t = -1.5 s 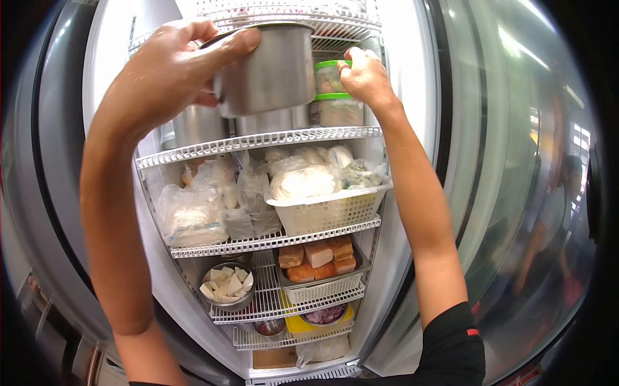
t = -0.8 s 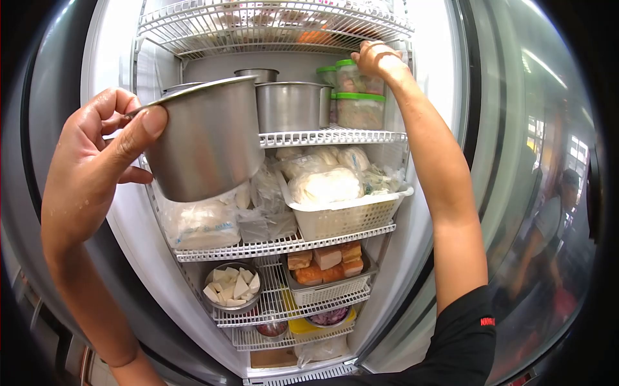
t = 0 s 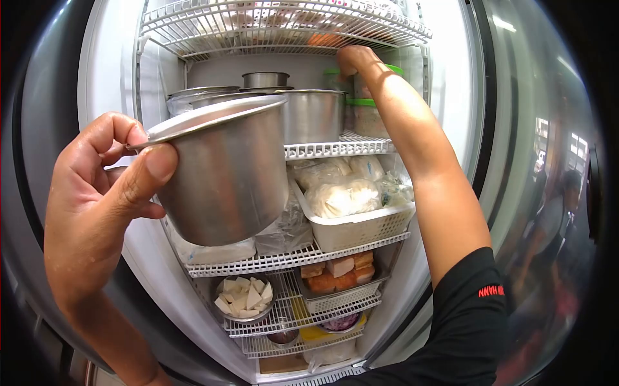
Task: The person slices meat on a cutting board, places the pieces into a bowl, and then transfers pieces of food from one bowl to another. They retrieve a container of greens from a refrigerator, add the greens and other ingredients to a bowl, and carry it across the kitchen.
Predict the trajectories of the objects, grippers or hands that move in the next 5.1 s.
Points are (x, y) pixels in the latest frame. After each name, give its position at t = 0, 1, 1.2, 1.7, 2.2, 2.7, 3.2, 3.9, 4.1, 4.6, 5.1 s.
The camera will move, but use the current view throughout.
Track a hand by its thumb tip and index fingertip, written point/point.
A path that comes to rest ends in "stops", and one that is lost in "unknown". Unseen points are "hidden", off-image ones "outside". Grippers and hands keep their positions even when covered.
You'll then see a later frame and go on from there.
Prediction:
steel pot of vegetable strips: (221, 170) (190, 162) (190, 166) (191, 161) (199, 158) (202, 161) (204, 164) (203, 168) stops
round green lid: (333, 71) (330, 72) (324, 72) (322, 73) (320, 73) hidden hidden hidden hidden hidden hidden
left hand: (167, 138)/(143, 150) (162, 140)/(139, 153) (163, 144)/(139, 154) (153, 135)/(133, 147) (156, 132)/(138, 147) (158, 135)/(139, 147) (162, 137)/(143, 150) (164, 139)/(146, 152) (162, 136)/(144, 153) (167, 139)/(145, 153) (171, 141)/(146, 156)
right hand: (343, 79)/(349, 70) (305, 75)/(322, 65) (307, 83)/(323, 75) (312, 67)/(323, 59) (313, 78)/(327, 69) (325, 67)/(321, 62) (322, 62)/(316, 63) (324, 68)/(322, 64) (328, 64)/(326, 62) (318, 58)/(312, 57) (330, 79)/(321, 70)

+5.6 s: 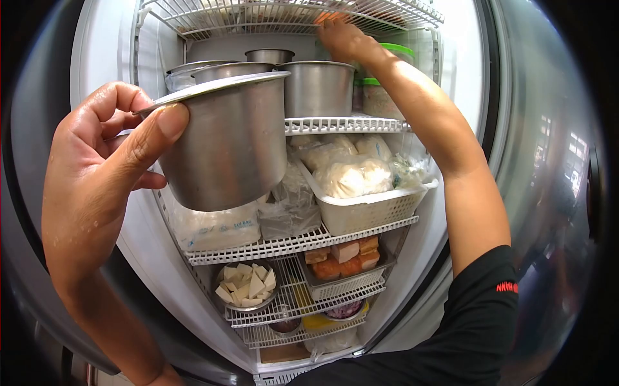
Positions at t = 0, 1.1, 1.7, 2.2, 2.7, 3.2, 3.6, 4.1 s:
steel pot of vegetable strips: (222, 142) (311, 139) (392, 9) hidden outside outside outside outside
clear plastic tub of greens: (336, 52) (377, 35) (524, 146) (500, 243) (472, 267) (450, 282) (450, 285) (437, 302)
round green lid: hidden (378, 10) (543, 121) (522, 216) (495, 241) (474, 254) (472, 259) (456, 277)
left hand: (179, 100)/(152, 122) (280, 163)/(239, 134) outside unknown
right hand: (331, 46)/(323, 32) (403, 59)/(405, 9) (520, 190)/(564, 143) (490, 282)/(547, 240) (462, 309)/(522, 266) (445, 323)/(504, 277) (445, 325)/(503, 282) (434, 337)/(488, 293)

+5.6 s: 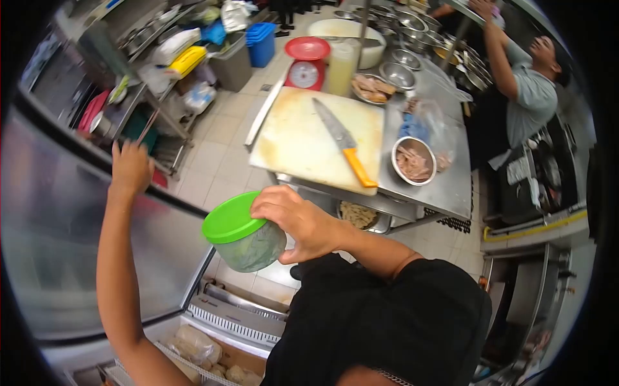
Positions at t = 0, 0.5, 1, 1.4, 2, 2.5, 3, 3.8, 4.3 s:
clear plastic tub of greens: (249, 239) (369, 217) (389, 211) (343, 215) (176, 200) (159, 149) (170, 99) (231, 47) (282, 12)
round green lid: (236, 217) (376, 194) (403, 189) (350, 190) (167, 182) (162, 136) (166, 83) (218, 25) (320, 8)
glass refrigerator door: (87, 241) (124, 273) (143, 363) (160, 381) (106, 338) stops
left hand: (146, 163)/(139, 154) (207, 232)/(188, 223) (263, 335)/(251, 331) (273, 365)/(266, 366) (192, 245)/(199, 236) (151, 154)/(157, 146) (163, 96)/(178, 92) (228, 36)/(238, 38) (279, 5)/(290, 6)
right hand: (283, 253)/(256, 217) (389, 231)/(397, 193) (403, 225)/(418, 191) (366, 226)/(367, 191) (195, 210)/(177, 181) (156, 150)/(164, 124) (161, 96)/(162, 83) (214, 35)/(219, 21) (310, 12)/(325, 8)

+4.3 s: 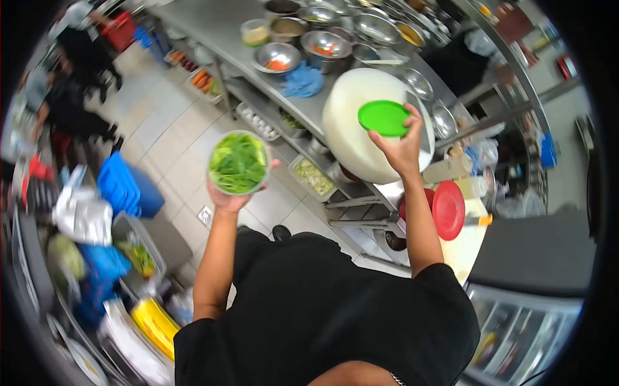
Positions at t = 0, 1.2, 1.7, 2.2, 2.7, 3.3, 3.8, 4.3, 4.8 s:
clear plastic tub of greens: (239, 164) (220, 36) (219, 25) stops
handful of green vegetables: hidden hidden hidden hidden (230, 9) (271, 5) (281, 60) (259, 37) (259, 37)
left hand: (211, 155)/(246, 138) (206, 30)/(213, 28) (209, 9)/(219, 11) (217, 23)/(221, 12) (219, 23)/(223, 11) outside (233, 45)/(243, 44) (218, 47)/(226, 45) (215, 18)/(218, 13)
right hand: (369, 138)/(401, 117) (214, 28)/(211, 20) (218, 26)/(215, 17) (219, 15)/(220, 13) (228, 5)/(231, 4) outside (281, 49)/(286, 51) (267, 19)/(273, 20) (224, 14)/(227, 13)

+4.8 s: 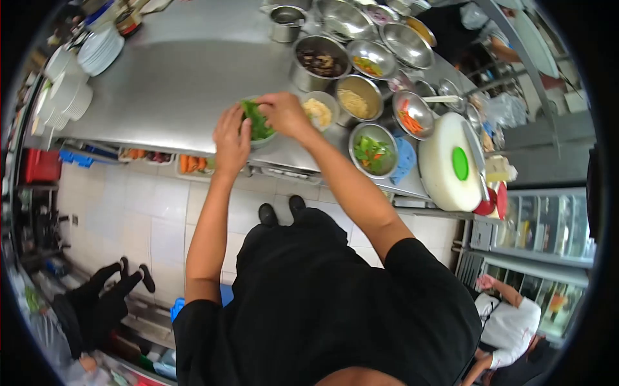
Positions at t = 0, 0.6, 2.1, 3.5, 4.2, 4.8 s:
small steel mixing bowl: (373, 151) (373, 151) (362, 154) (408, 221) (404, 211) (399, 211)
handful of green vegetables: (253, 113) (366, 148) hidden hidden hidden hidden
pinch of pale ginger strips: hidden hidden (370, 99) (396, 219) (394, 211) hidden
left hand: (250, 122)/(244, 108) (267, 123)/(257, 108) (337, 156)/(332, 165) (391, 213)/(388, 214) (387, 210)/(384, 212) (386, 203)/(383, 203)
right hand: (261, 109)/(257, 102) (380, 147)/(373, 137) (376, 109)/(374, 107) (414, 223)/(416, 221) (411, 179)/(412, 176) (418, 181)/(419, 178)

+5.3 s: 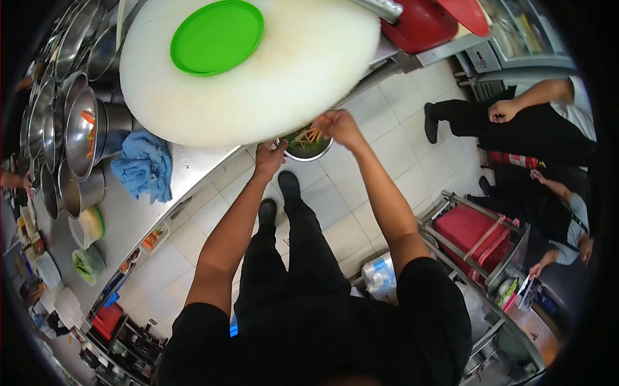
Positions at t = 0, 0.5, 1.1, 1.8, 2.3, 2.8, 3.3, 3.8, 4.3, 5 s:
small steel mixing bowl: (305, 141) (350, 193) (388, 274) (414, 288) (436, 303) (470, 327) (445, 301) (256, 244) (246, 229) (253, 217)
bunch of carrot sticks: (309, 135) (351, 197) (387, 279) (412, 292) (434, 305) (466, 329) (440, 306) (268, 248) (252, 226) (260, 215)
pinch of dried red chilies: hidden hidden hidden hidden (475, 366) (486, 365) (430, 312) (265, 262) hidden hidden
left hand: (286, 141)/(286, 142) (327, 192)/(318, 197) (375, 271)/(369, 269) (409, 283)/(403, 284) (433, 298)/(429, 297) (468, 322)/(463, 319) (429, 299)/(423, 297) (237, 260)/(238, 256) (237, 251)/(237, 249) (244, 238)/(244, 237)
right hand: (318, 125)/(314, 119) (369, 199)/(367, 188) (461, 336)/(463, 332) (473, 363)/(475, 362) (478, 365)/(477, 365) (487, 369)/(487, 367) (462, 309)/(463, 298) (306, 135)/(310, 129) (297, 88)/(303, 84) (308, 85)/(312, 83)

